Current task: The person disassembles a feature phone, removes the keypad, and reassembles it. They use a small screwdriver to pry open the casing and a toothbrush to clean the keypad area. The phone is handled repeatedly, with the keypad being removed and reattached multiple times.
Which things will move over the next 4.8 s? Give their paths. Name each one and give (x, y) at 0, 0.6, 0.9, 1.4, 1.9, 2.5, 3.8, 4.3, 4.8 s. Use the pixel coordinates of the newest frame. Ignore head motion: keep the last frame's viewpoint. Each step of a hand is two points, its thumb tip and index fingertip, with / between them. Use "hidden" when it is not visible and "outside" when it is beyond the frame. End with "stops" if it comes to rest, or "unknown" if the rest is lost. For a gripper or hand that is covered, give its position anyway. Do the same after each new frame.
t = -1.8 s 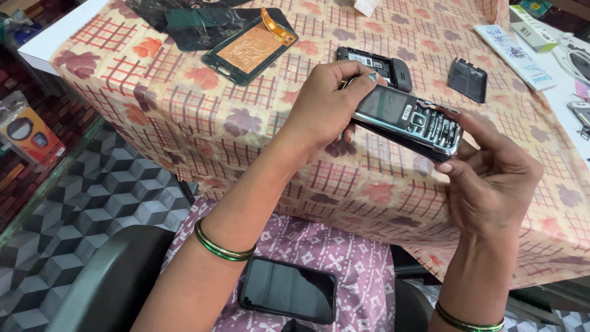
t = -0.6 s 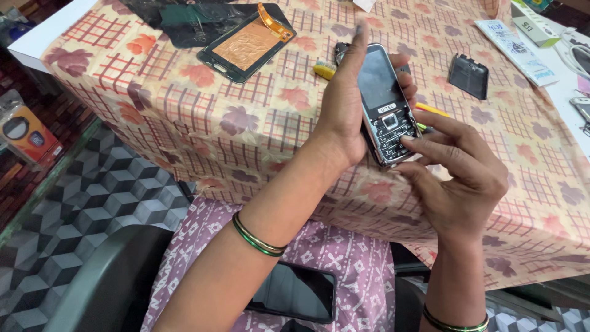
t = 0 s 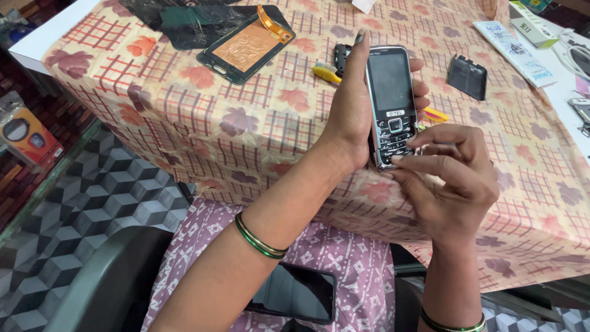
left hand: (359, 37)/(418, 63) (348, 41)/(408, 62) (355, 38)/(408, 66) (359, 37)/(413, 72) (376, 44)/(421, 86) (379, 47)/(421, 82) (385, 52)/(421, 70) (367, 53)/(425, 57) (387, 54)/(433, 54)
right hand: (394, 171)/(403, 156) (393, 161)/(396, 156) (383, 162)/(391, 161) (383, 163)/(392, 163) (384, 174)/(392, 168) (379, 172)/(387, 169) (382, 166)/(407, 156) (400, 173)/(417, 144) (408, 170)/(413, 149)

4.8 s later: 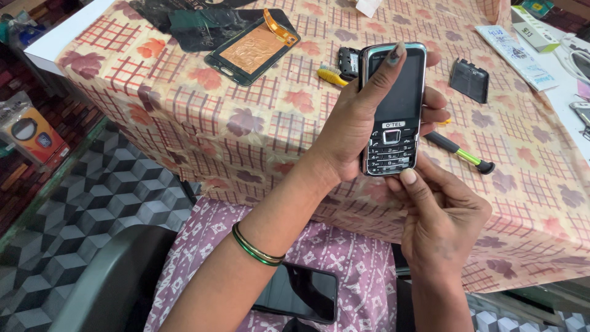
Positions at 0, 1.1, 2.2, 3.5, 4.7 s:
left hand: (390, 58)/(434, 59) (373, 51)/(421, 61) (373, 51)/(435, 72) (387, 60)/(432, 84) (397, 49)/(448, 89)
right hand: (410, 173)/(415, 151) (385, 177)/(391, 168) (373, 172)/(380, 166) (379, 174)/(379, 168) (368, 176)/(430, 158)

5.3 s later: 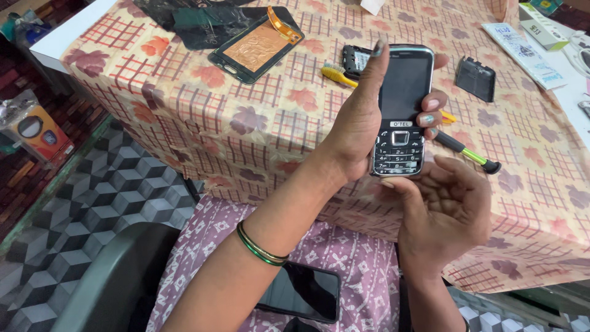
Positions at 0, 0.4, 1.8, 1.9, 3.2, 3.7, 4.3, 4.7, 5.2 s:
black and silver feature phone: (402, 113) (403, 109) (407, 113) (406, 113) (408, 117) (414, 121) (424, 131) (417, 132) (413, 133)
left hand: (379, 47)/(444, 69) (371, 44)/(438, 56) (380, 46)/(443, 67) (378, 48)/(440, 68) (378, 49)/(451, 78) (389, 56)/(452, 82) (416, 74)/(457, 101) (441, 89)/(455, 115) (427, 89)/(448, 76)
right hand: (398, 171)/(437, 159) (417, 171)/(422, 156) (429, 170)/(414, 166) (427, 171)/(412, 166) (416, 176)/(428, 157) (424, 172)/(415, 158) (431, 172)/(418, 155) (421, 176)/(427, 158) (418, 172)/(433, 162)

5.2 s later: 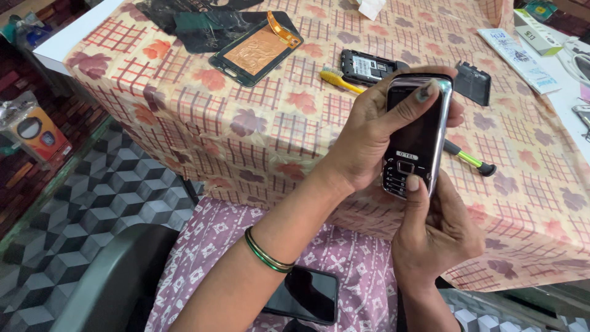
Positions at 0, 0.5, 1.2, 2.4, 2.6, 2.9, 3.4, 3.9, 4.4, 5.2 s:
black and silver feature phone: (413, 136) (410, 139) (403, 141) (394, 128) (397, 128) (400, 126) (399, 125) (393, 124) (398, 126) (409, 123)
left hand: (427, 94)/(447, 81) (425, 97)/(426, 94) (438, 108)/(413, 92) (413, 77)/(390, 75) (416, 77)/(396, 75) (402, 68)/(408, 58) (391, 63)/(409, 59) (378, 65)/(401, 65) (391, 73)/(403, 71) (417, 88)/(394, 73)
right hand: (417, 175)/(432, 165) (411, 175)/(428, 166) (415, 177)/(426, 160) (431, 176)/(423, 154) (433, 176)/(425, 153) (438, 173)/(421, 157) (435, 171)/(424, 150) (403, 184)/(427, 164) (422, 169)/(429, 166) (439, 160)/(459, 151)

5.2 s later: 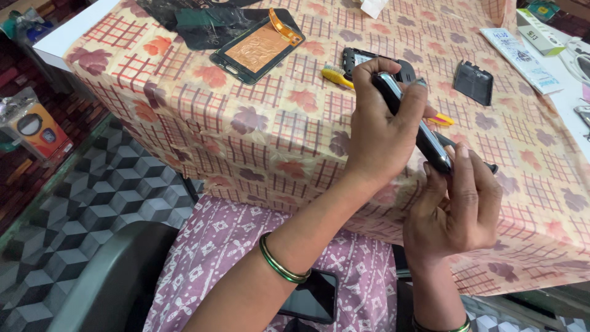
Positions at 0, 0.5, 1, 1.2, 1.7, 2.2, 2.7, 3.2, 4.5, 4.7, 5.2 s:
black and silver feature phone: (412, 124) (427, 129) (419, 124) (416, 122) (436, 119) (433, 122) (416, 125) (413, 118) (402, 119) (402, 119) (391, 112)
left hand: (421, 88)/(397, 72) (442, 113)/(412, 81) (420, 102)/(409, 63) (414, 98)/(409, 59) (400, 80)/(426, 61) (402, 89)/(420, 86) (422, 104)/(402, 86) (407, 105)/(398, 53) (396, 75)/(398, 56) (395, 75)/(402, 54) (367, 68)/(379, 55)
right hand: (441, 161)/(462, 152) (459, 163)/(470, 153) (447, 169)/(454, 149) (422, 166)/(438, 156) (458, 158)/(469, 146) (458, 156)/(464, 137) (447, 162)/(451, 146) (437, 170)/(434, 146) (412, 172)/(415, 154) (412, 173)/(415, 152) (433, 164)/(477, 128)

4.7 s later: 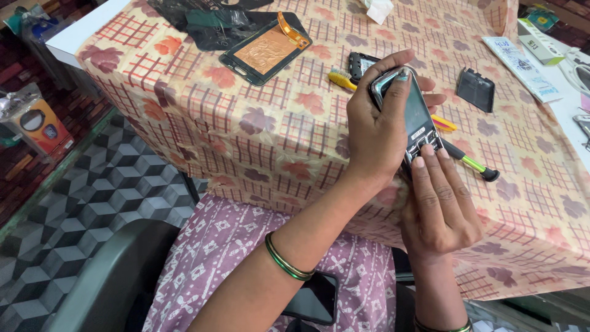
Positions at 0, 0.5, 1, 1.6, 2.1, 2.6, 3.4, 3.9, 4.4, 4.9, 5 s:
black and silver feature phone: (409, 122) (400, 115) (414, 119) (404, 129) (398, 132) (402, 134) (439, 141) (462, 139) (439, 147) (422, 148) (420, 148)
left hand: (404, 79)/(410, 58) (378, 71)/(389, 58) (389, 72)/(396, 62) (367, 68)/(384, 85) (361, 66)/(377, 88) (376, 61)/(379, 89) (397, 66)/(424, 102) (448, 104)/(454, 98) (392, 136)/(413, 103) (379, 131)/(403, 92) (370, 132)/(392, 99)
right hand: (419, 176)/(422, 155) (439, 168)/(484, 133) (428, 171)/(469, 140) (426, 174)/(443, 166) (424, 174)/(438, 165) (416, 179)/(437, 159) (450, 180)/(479, 155) (485, 170)/(512, 153) (473, 174)/(486, 157) (452, 171)/(476, 150) (456, 169)/(477, 148)

